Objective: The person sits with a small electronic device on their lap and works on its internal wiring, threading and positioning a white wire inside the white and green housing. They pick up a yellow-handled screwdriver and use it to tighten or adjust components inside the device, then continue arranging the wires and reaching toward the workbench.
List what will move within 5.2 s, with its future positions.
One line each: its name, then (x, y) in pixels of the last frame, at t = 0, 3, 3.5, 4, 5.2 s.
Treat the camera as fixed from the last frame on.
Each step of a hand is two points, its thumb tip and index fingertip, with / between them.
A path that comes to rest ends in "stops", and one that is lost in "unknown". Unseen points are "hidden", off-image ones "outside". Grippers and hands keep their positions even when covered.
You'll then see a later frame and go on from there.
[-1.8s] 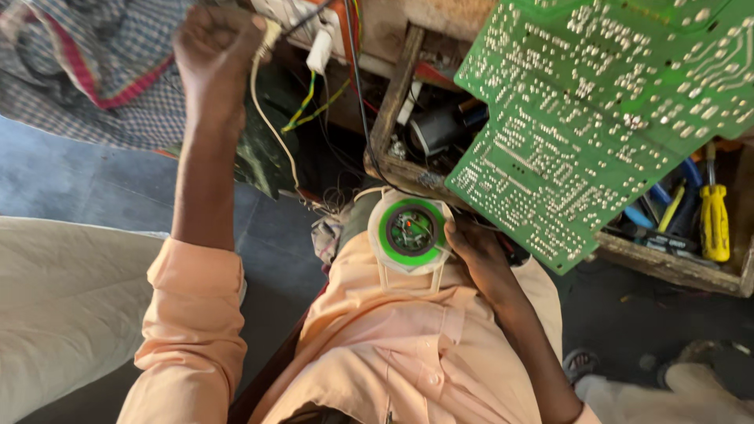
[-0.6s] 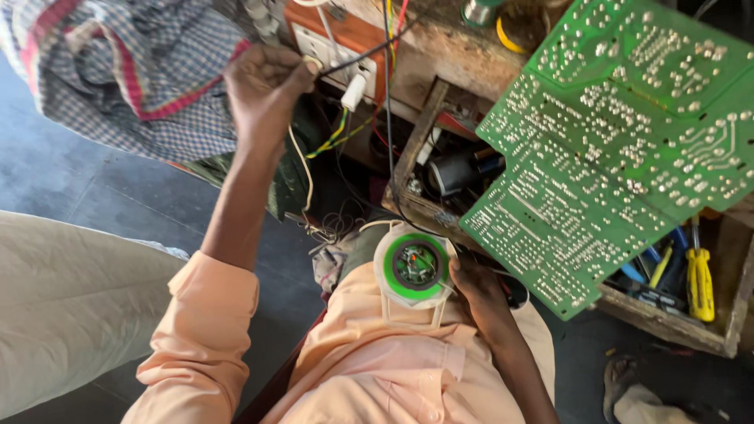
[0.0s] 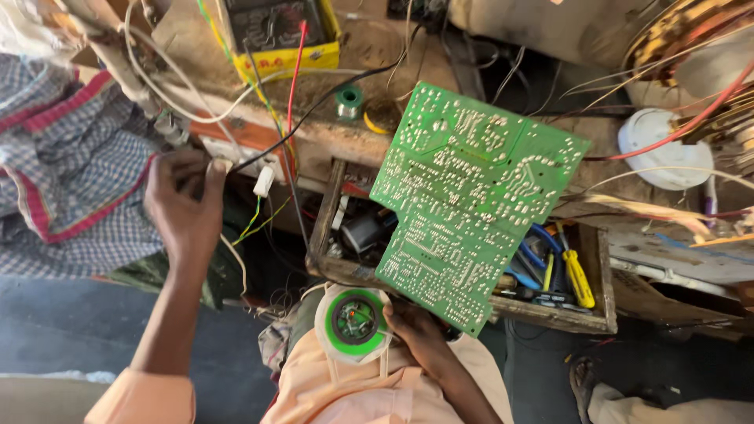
cream power plug with cord: (222, 166) (211, 192) (211, 192) hidden hidden
test bulb in cardboard sleeve: hidden hidden (273, 352) (268, 293) (306, 294)
thin white wire: (398, 313) (398, 313) (398, 313) (398, 313) (383, 316)
left hand: (221, 164)/(194, 160) (272, 346)/(284, 329) outside/(358, 387) (303, 371)/(302, 313) (314, 317)/(314, 310)
right hand: (387, 309)/(384, 304) (602, 330)/(601, 297) outside/(411, 403) (388, 382)/(355, 364) (395, 327)/(395, 320)

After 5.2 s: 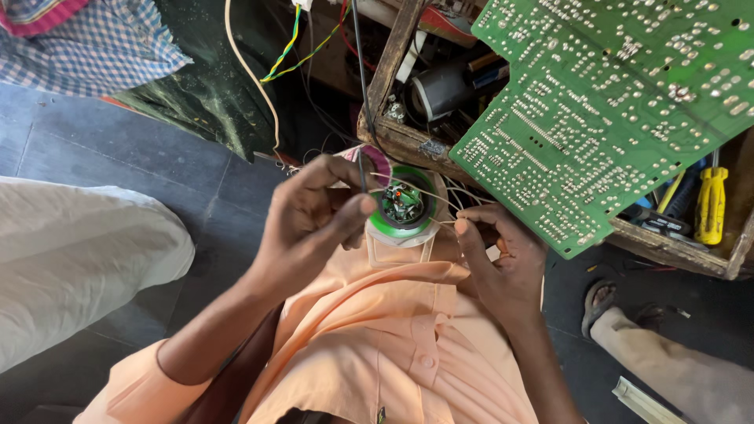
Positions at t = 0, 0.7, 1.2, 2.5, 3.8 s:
test bulb in cardboard sleeve: (360, 167) (345, 146) (342, 148) stops
thin white wire: (452, 212) (451, 210) (447, 208) (435, 202) (433, 204)
left hand: (369, 200)/(369, 190) (374, 205)/(359, 173) (390, 219)/(392, 209) (388, 213)/(382, 201) (385, 215)/(381, 203)
right hand: (459, 225)/(461, 216) (459, 212)/(460, 207) (458, 210)/(455, 210) (441, 210)/(441, 202) (438, 208)/(437, 201)

